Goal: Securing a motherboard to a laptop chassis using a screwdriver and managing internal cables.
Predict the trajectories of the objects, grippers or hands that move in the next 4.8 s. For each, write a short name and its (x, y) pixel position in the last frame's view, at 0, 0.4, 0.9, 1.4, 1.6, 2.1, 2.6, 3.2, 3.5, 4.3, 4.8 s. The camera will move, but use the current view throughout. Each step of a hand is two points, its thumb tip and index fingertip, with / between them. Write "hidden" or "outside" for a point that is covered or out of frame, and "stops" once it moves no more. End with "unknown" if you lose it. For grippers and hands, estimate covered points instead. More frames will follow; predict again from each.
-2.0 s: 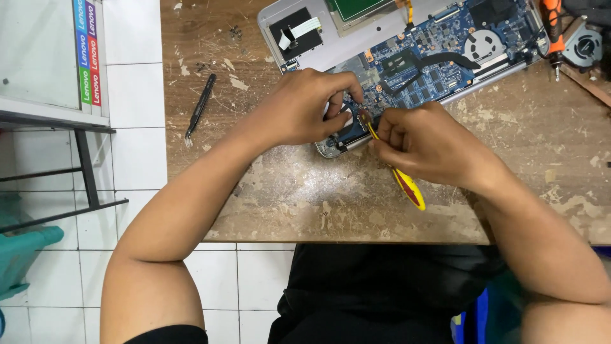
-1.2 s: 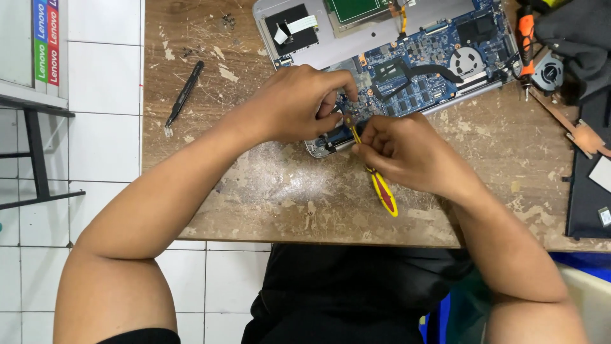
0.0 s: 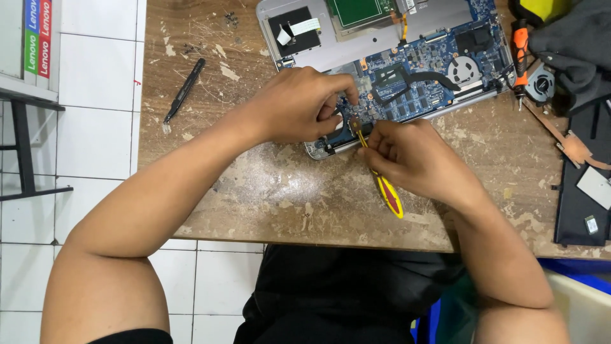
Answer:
right hand: (363, 157)/(374, 164) (368, 162)/(368, 165) (367, 151)/(375, 152) (367, 159)/(370, 164) (361, 155)/(366, 156) (367, 157)/(372, 163) (365, 157)/(369, 161) (370, 154)/(371, 159) (367, 149)/(368, 156) (369, 150)/(371, 151) (371, 157)/(375, 159)

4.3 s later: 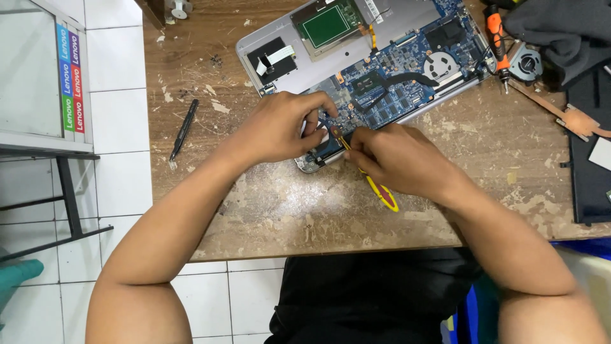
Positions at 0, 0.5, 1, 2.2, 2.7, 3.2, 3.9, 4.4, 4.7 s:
right hand: (355, 157)/(359, 157) (358, 163)/(364, 164) (356, 166)/(359, 169) (357, 157)/(360, 159) (364, 165)/(370, 167) (359, 158)/(360, 164) (357, 159)/(361, 166) (358, 149)/(359, 157) (353, 159)/(356, 163)

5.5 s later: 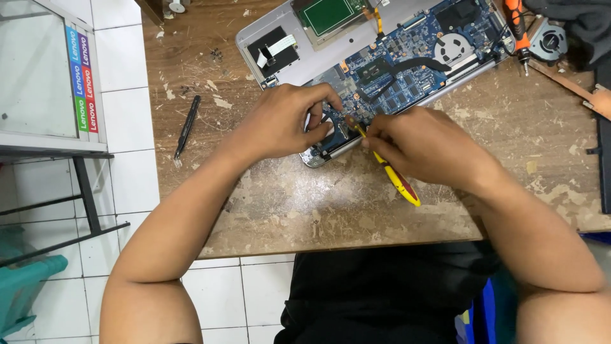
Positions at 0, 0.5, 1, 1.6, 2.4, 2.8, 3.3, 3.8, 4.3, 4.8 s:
yellow and red toothbrush: (384, 163) (379, 171) (383, 163) (384, 167) (377, 173) (373, 171) (368, 166) (386, 167) (379, 160) (383, 158)
right hand: (369, 148)/(373, 149) (368, 153)/(368, 156) (364, 142)/(368, 146) (360, 145)/(361, 150) (361, 154)/(361, 154) (358, 152)/(361, 153) (352, 149)/(357, 150) (368, 150)/(373, 157) (361, 148)/(369, 148) (370, 141)/(373, 145)

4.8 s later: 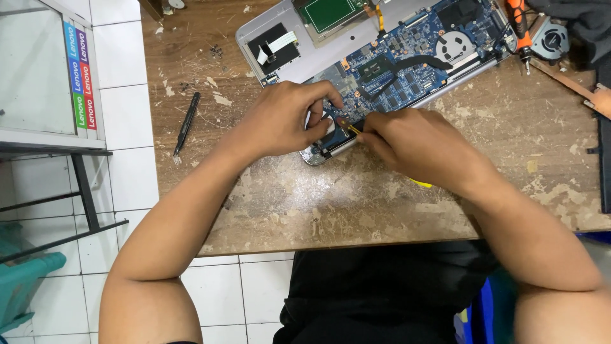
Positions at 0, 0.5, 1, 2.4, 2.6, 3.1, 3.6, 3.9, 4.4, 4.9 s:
yellow and red toothbrush: (385, 156) (383, 167) (394, 170) (389, 149) (389, 149) (399, 157) (407, 138) (404, 156) (410, 145) (412, 150)
left hand: (324, 124)/(338, 109) (325, 124)/(339, 108) (324, 124)/(337, 109) (319, 113)/(312, 79) (320, 110)/(316, 74) (320, 112)/(317, 64) (334, 156)/(330, 105) (329, 153)/(320, 135) (317, 149)/(320, 149) (332, 154)/(315, 152)
right hand: (371, 139)/(374, 143) (368, 146)/(369, 151) (371, 148)/(373, 153) (369, 128)/(381, 137) (370, 127)/(381, 135) (374, 145)/(384, 150) (385, 149)/(397, 149) (394, 168)/(412, 163) (404, 156)/(410, 147) (401, 149)/(421, 143)

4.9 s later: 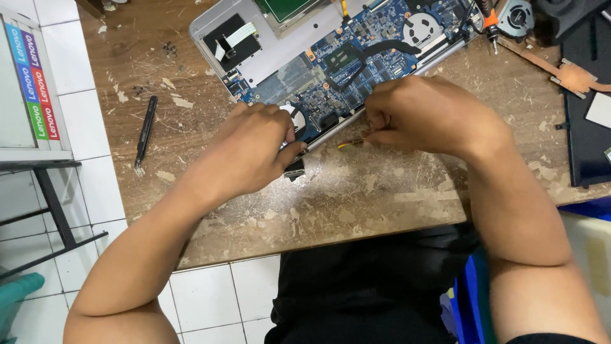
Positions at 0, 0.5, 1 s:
right hand: (376, 140)/(395, 132) (390, 106)/(409, 43) (394, 76)/(398, 40)

